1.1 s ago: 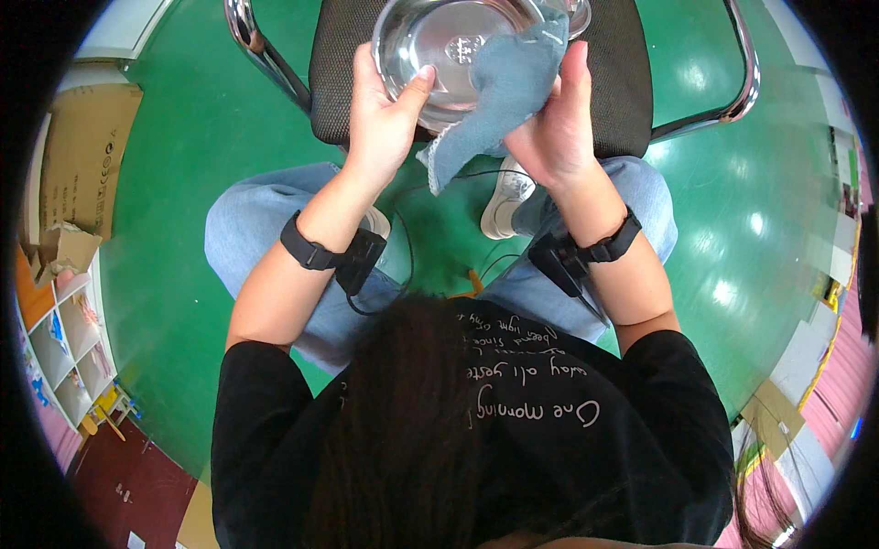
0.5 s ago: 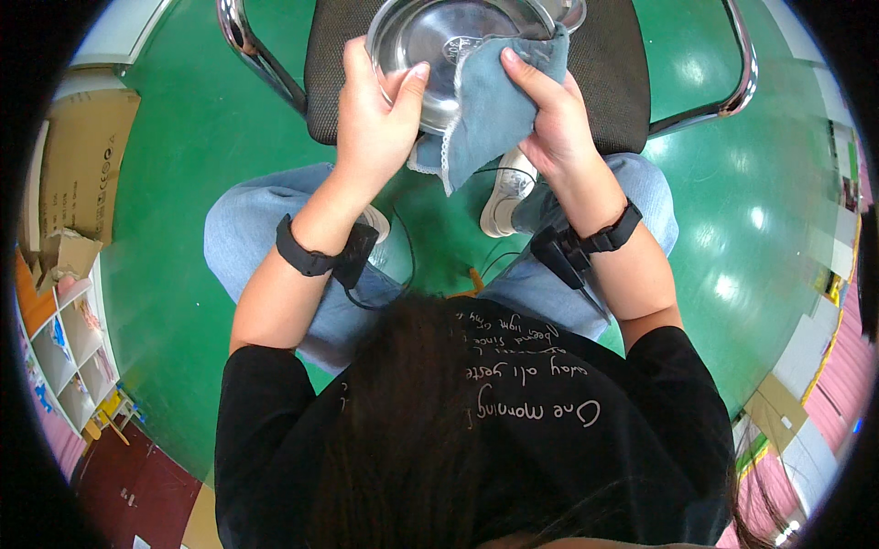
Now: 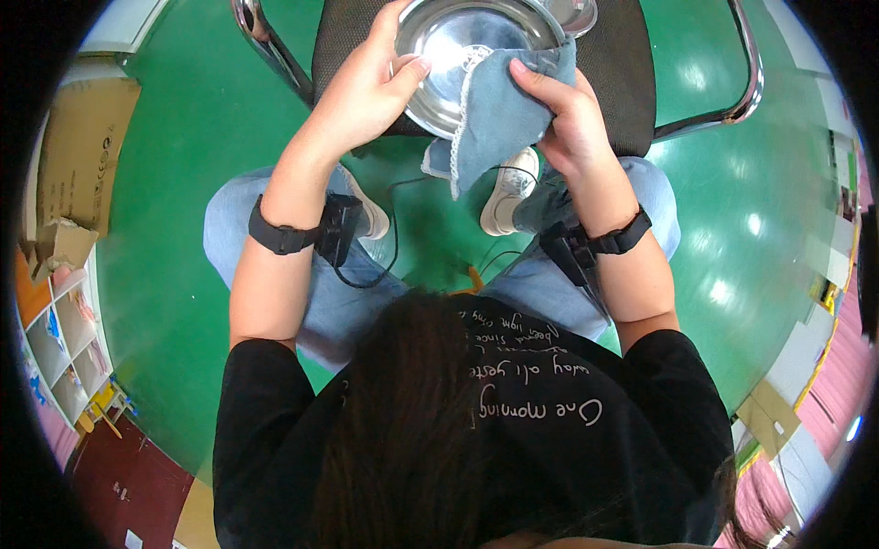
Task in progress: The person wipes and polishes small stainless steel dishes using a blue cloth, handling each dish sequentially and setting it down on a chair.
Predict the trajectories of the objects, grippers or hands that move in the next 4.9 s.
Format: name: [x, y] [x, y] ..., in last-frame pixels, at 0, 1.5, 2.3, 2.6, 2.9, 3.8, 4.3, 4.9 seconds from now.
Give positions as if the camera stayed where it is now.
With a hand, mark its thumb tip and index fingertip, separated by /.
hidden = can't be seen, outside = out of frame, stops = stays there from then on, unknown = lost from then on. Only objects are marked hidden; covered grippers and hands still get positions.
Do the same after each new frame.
stainless steel dish: [478, 58] [416, 143] [432, 129] [438, 114] [443, 103] [413, 15] [482, 21] [539, 4]
blue cloth: [497, 110] [460, 155] [478, 142] [488, 124] [510, 111] [453, 120] [459, 124] [462, 99]
left hand: [428, 51]/outside [424, 91]/[452, 52] [425, 82]/[425, 65] [426, 70]/[427, 56] [418, 50]/[425, 21] [349, 24]/[364, 13] [433, 52]/[419, 18] [437, 49]/[438, 29]
right hand: [515, 64]/[500, 49] [440, 119]/[434, 112] [447, 97]/[479, 98] [461, 73]/[491, 66] [509, 38]/[516, 39] [461, 88]/[467, 22] [539, 19]/[546, 10] [585, 13]/[596, 13]

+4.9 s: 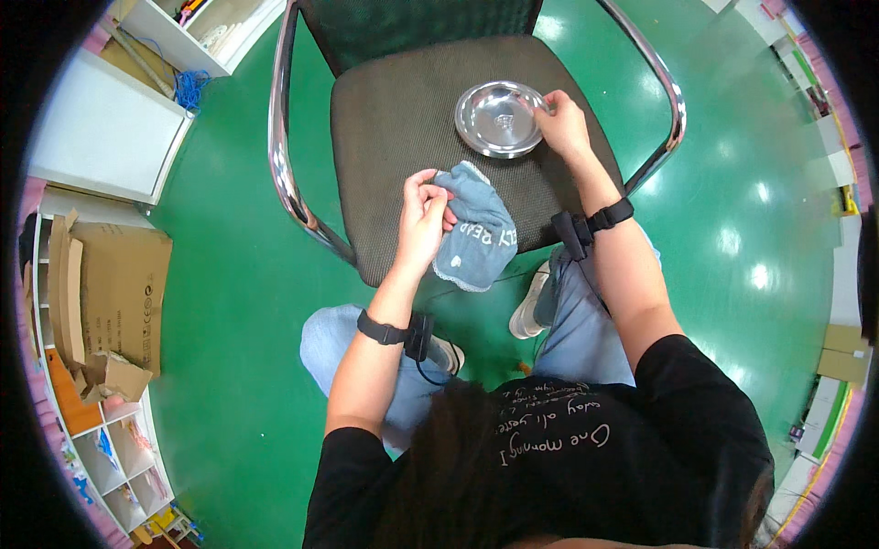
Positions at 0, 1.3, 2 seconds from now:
stainless steel dish: [501, 118] [489, 149] [566, 191]
blue cloth: [474, 226] [467, 232] [454, 204]
stainless steel dish: [501, 124] [487, 132] [570, 174]
left hand: [441, 191]/[436, 173] [428, 187]/[421, 172] [375, 184]/[385, 177]
right hand: [537, 110]/[545, 104] [522, 146]/[529, 132] [598, 185]/[604, 169]

